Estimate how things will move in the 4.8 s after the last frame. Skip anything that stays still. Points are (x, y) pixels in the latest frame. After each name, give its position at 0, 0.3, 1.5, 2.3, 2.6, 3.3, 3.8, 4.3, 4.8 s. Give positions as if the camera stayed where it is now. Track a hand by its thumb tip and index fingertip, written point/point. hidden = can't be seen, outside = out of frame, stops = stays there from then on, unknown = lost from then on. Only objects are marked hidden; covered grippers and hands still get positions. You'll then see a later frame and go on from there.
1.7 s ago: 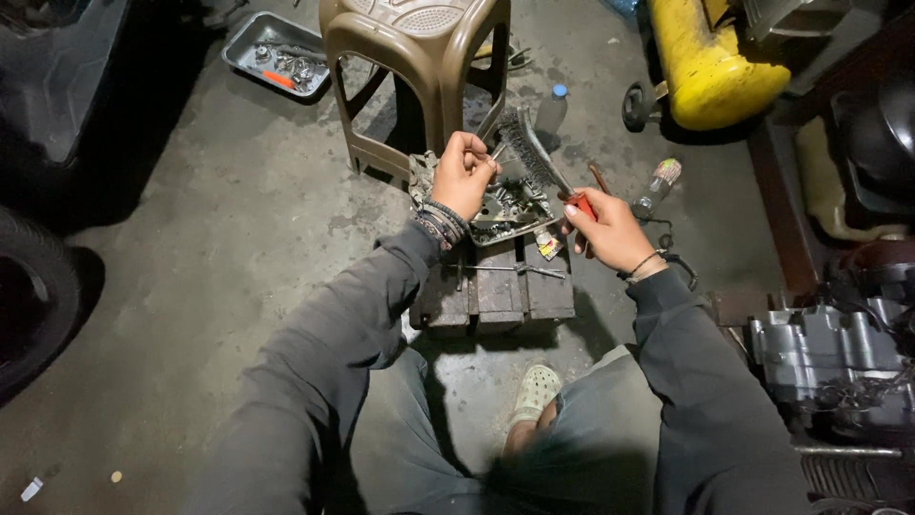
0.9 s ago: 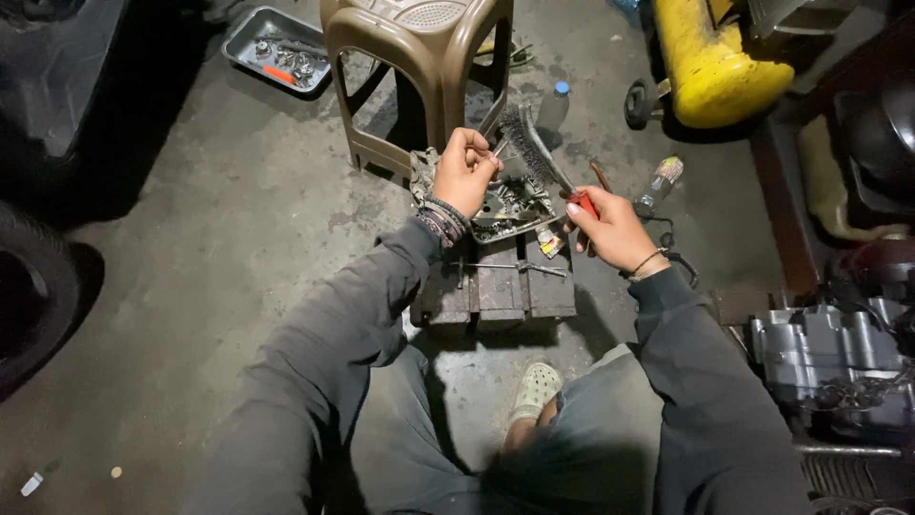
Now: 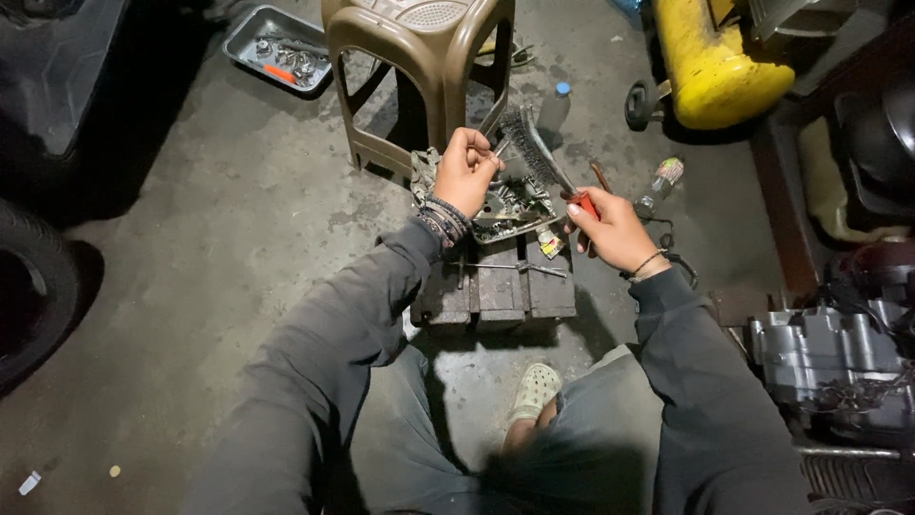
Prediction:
wire brush with red handle: (548, 159) (547, 159) (549, 159) (554, 156) (553, 156) (556, 157) (568, 154) (566, 155) (552, 156)

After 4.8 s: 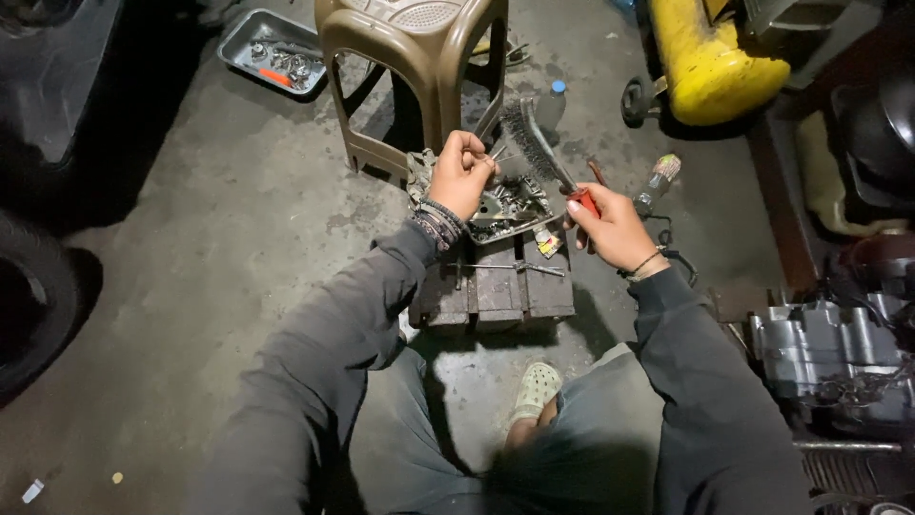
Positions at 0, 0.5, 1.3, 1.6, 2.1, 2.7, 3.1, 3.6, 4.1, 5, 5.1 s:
wire brush with red handle: (548, 156) (544, 157) (545, 156) (545, 157) (546, 158) (545, 157) (545, 157) (547, 156) (542, 159) (570, 152) (557, 153)
right hand: (572, 203)/(565, 191) (570, 206)/(563, 191) (571, 206)/(564, 191) (571, 207)/(564, 191) (572, 207)/(566, 193) (571, 207)/(563, 193) (572, 206)/(564, 193) (572, 207)/(565, 194) (571, 207)/(564, 194) (587, 202)/(583, 193) (576, 204)/(571, 190)

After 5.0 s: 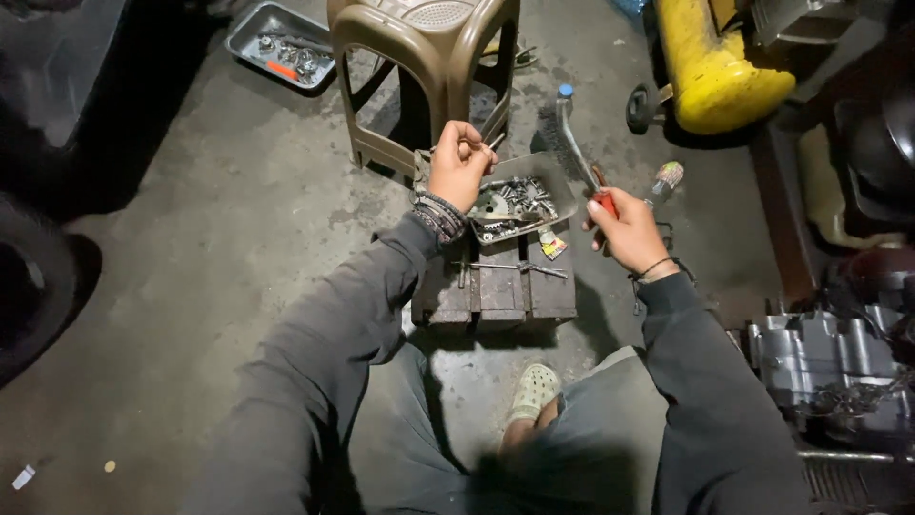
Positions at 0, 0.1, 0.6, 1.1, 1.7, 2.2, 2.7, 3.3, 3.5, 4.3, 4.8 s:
wire brush with red handle: (576, 153) (564, 154) (566, 160) (559, 168) (557, 169) (557, 169) (556, 168) (556, 169) (556, 168) (567, 156) (564, 157)

